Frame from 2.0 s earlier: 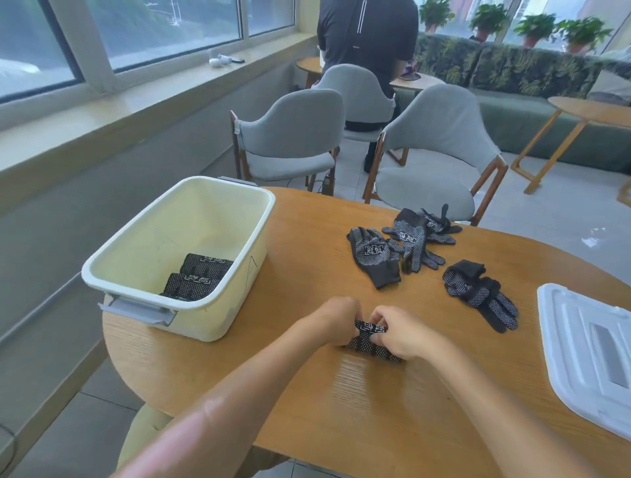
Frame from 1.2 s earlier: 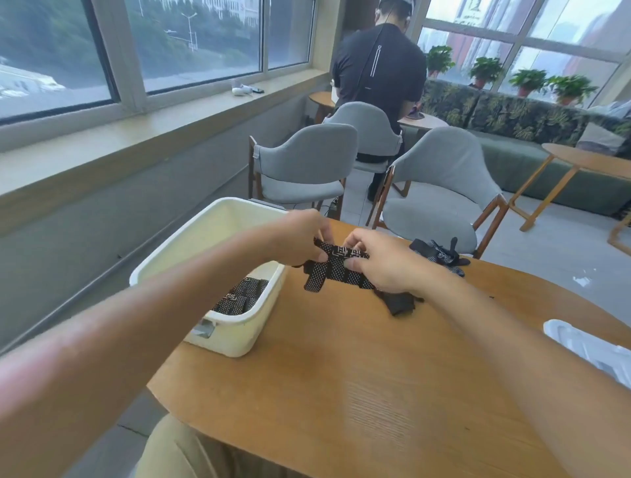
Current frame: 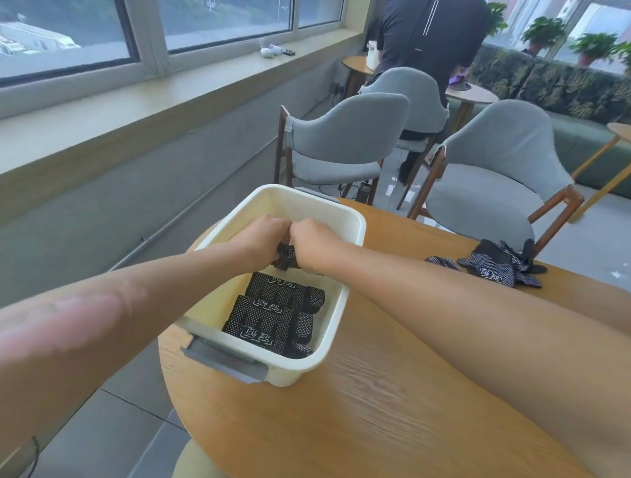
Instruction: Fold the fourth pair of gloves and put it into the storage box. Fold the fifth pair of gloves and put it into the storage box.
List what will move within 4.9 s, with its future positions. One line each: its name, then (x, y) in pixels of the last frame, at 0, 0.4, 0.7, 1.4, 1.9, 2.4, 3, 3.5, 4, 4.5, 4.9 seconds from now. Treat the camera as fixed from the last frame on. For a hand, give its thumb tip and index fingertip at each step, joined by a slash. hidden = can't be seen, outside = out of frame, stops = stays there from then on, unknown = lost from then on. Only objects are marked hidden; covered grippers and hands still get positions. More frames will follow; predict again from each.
folded pair of black dotted gloves: (286, 255) (287, 270) (288, 269) (301, 280) stops
black dotted glove: (456, 292) (456, 292) (456, 292) (456, 292) (456, 292) (456, 292) (463, 294) (475, 286) (540, 304) (474, 416) (472, 414)
left hand: (268, 252)/(280, 243) (276, 265)/(280, 255) (276, 261)/(284, 240) (361, 251)/(354, 243) (426, 331)/(415, 324) (395, 369)/(385, 376) (392, 371)/(383, 378) (391, 370)/(382, 377) (388, 369)/(379, 377) (386, 371)/(378, 379) (391, 365)/(381, 377)
right hand: (304, 253)/(298, 243) (297, 270)/(306, 263) (301, 268)/(291, 240) (411, 215)/(397, 213) (491, 313)/(485, 311) (484, 322)/(496, 328) (503, 302)/(515, 307) (513, 283)/(519, 284) (571, 311)/(569, 300) (514, 473)/(515, 457) (526, 314)/(521, 313)

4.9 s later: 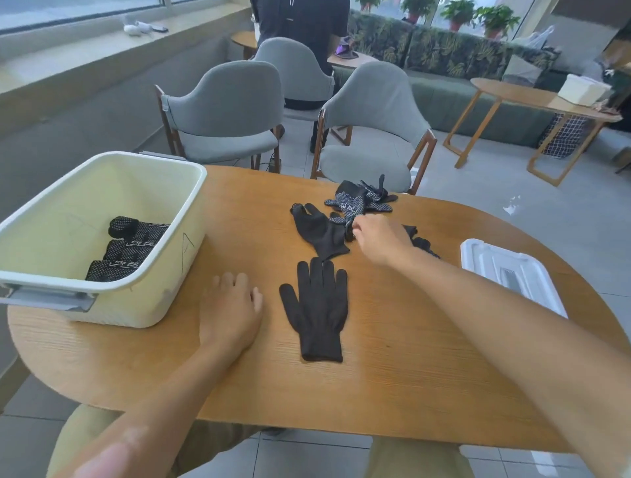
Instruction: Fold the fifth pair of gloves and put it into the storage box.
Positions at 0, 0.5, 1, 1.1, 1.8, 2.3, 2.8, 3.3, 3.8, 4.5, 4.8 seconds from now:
black dotted glove: (348, 203) (348, 208) (351, 211) (356, 211) (368, 213) (353, 229) (330, 211) (327, 204) (301, 211) stops
black dotted glove: (355, 216) (355, 216) (355, 216) (355, 216) (355, 216) (355, 216) (355, 216) (355, 216) (350, 206) (352, 202) (365, 179)
right hand: (357, 226)/(357, 228) (357, 196)/(354, 188) (350, 194)/(356, 192) (353, 187)/(360, 191) (374, 192)/(376, 184) (380, 202)/(361, 200) (358, 173)/(356, 179) (346, 152)/(339, 157) (361, 177)/(357, 185) (361, 183)/(365, 186) (379, 152)/(380, 155)

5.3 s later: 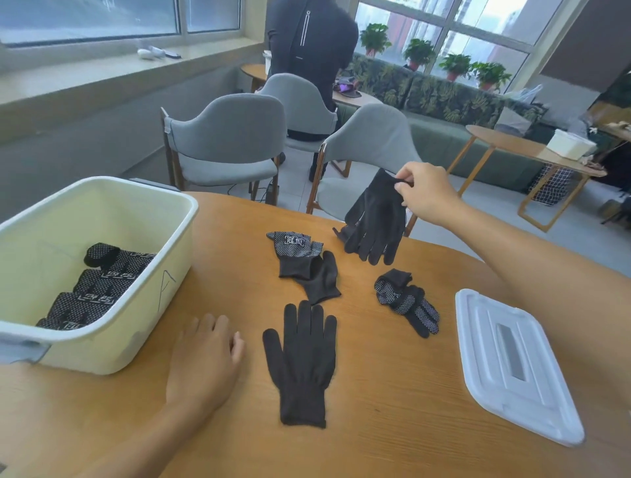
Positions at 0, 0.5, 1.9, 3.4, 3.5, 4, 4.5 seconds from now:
black dotted glove: (378, 217) (321, 251) (306, 327) (304, 354) stops
left hand: (233, 336)/(223, 349) (234, 335)/(223, 348) (232, 335)/(221, 346) (311, 424)/(308, 393) (311, 424)/(308, 392) (310, 422)/(308, 390) (308, 420)/(304, 394)
right hand: (399, 183)/(395, 184) (345, 211)/(341, 212) (314, 355)/(313, 347) (305, 306)/(302, 299) (310, 309)/(307, 308) (322, 289)/(313, 281) (329, 324)/(324, 314)

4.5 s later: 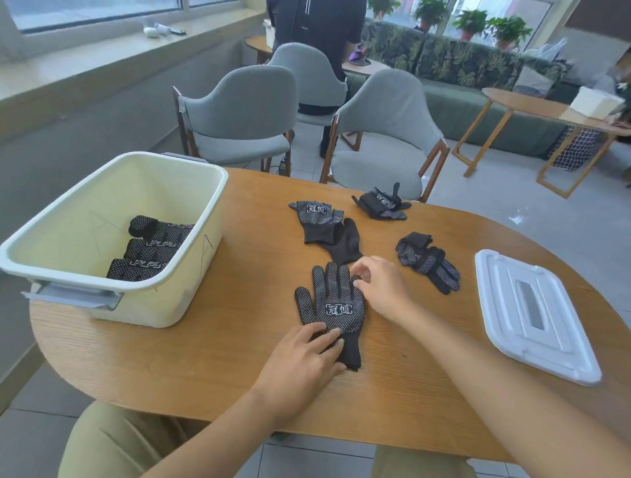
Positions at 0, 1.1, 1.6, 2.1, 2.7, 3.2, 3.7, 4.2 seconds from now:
black dotted glove: hidden (350, 386) (351, 355) (355, 356) (349, 367) (352, 346) (350, 340) (349, 332)
black dotted glove: (335, 309) (339, 326) (341, 315) (341, 315) (341, 327) (340, 313) stops
left hand: (343, 363)/(337, 342) (334, 386)/(332, 355) (332, 335)/(319, 339) (332, 340)/(331, 334) (324, 361)/(329, 341) (331, 324)/(309, 299) (326, 323)/(325, 315) (328, 342)/(323, 310)
right hand: (356, 282)/(351, 273) (360, 375)/(353, 358) (349, 337)/(359, 340) (349, 356)/(352, 336) (359, 361)/(357, 348) (354, 327)/(358, 322) (353, 330)/(353, 321) (354, 338)/(351, 318)

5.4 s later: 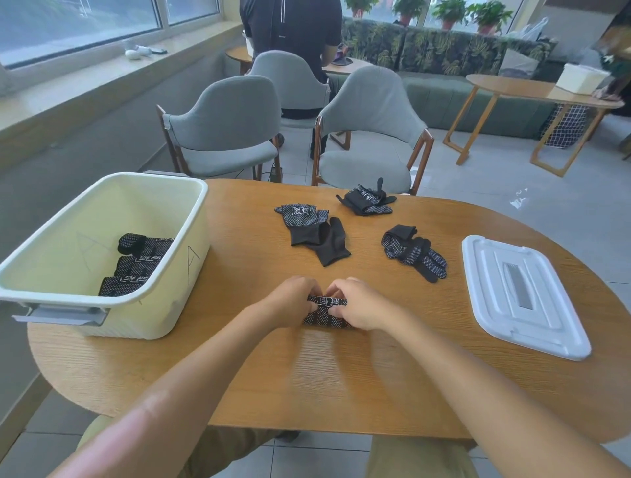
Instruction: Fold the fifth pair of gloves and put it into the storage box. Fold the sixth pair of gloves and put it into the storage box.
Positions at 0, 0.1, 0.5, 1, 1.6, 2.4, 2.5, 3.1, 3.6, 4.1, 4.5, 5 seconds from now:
black dotted glove: (324, 312) (324, 313) (323, 313) (278, 262) (130, 217) (118, 293) (124, 300) (121, 291) hidden hidden hidden hidden
black dotted glove: (324, 310) (324, 310) (323, 311) (268, 262) (84, 213) (97, 284) (104, 292) (92, 284) (90, 291) stops
left hand: (312, 303)/(317, 294) (313, 303)/(317, 294) (311, 301)/(318, 293) (262, 252)/(274, 244) (109, 206)/(117, 198) (105, 290)/(124, 281) (105, 297)/(119, 291) (119, 280)/(130, 270) (202, 219)/(194, 223) (302, 277)/(295, 270) (314, 305)/(302, 306) (308, 304)/(298, 311)
right hand: (328, 309)/(326, 293) (328, 309)/(326, 294) (327, 306)/(326, 294) (283, 257)/(281, 244) (140, 212)/(136, 198) (129, 297)/(136, 282) (133, 305)/(140, 288) (137, 269)/(141, 255) (239, 185)/(228, 189) (387, 224)/(379, 223) (417, 242)/(416, 236) (401, 238)/(400, 235)

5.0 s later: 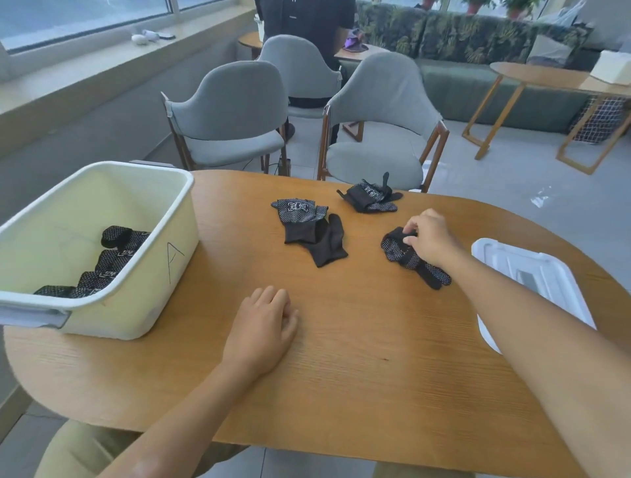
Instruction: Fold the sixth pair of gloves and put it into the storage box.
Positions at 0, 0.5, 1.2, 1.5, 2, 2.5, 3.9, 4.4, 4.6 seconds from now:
black dotted glove: (402, 247) (409, 213) (385, 213) (358, 184) (332, 313) (332, 316) (335, 365) stops
black dotted glove: (433, 274) (413, 246) (376, 255) (376, 255) (376, 255) (374, 247) (331, 241) (327, 288) (324, 302)
left hand: (296, 309)/(284, 316) (295, 309)/(284, 318) (295, 311)/(283, 319) (292, 308)/(283, 318) (275, 295)/(273, 308) (337, 365)/(339, 348) (325, 205)/(326, 190) (304, 305)/(316, 296) (322, 342)/(329, 320)
right hand: (404, 240)/(403, 237) (434, 183)/(431, 194) (403, 189)/(406, 174) (393, 151)/(400, 148) (372, 360)/(368, 359) (385, 286)/(374, 273) (357, 202)/(358, 198) (355, 308)/(351, 302) (356, 334)/(344, 317)

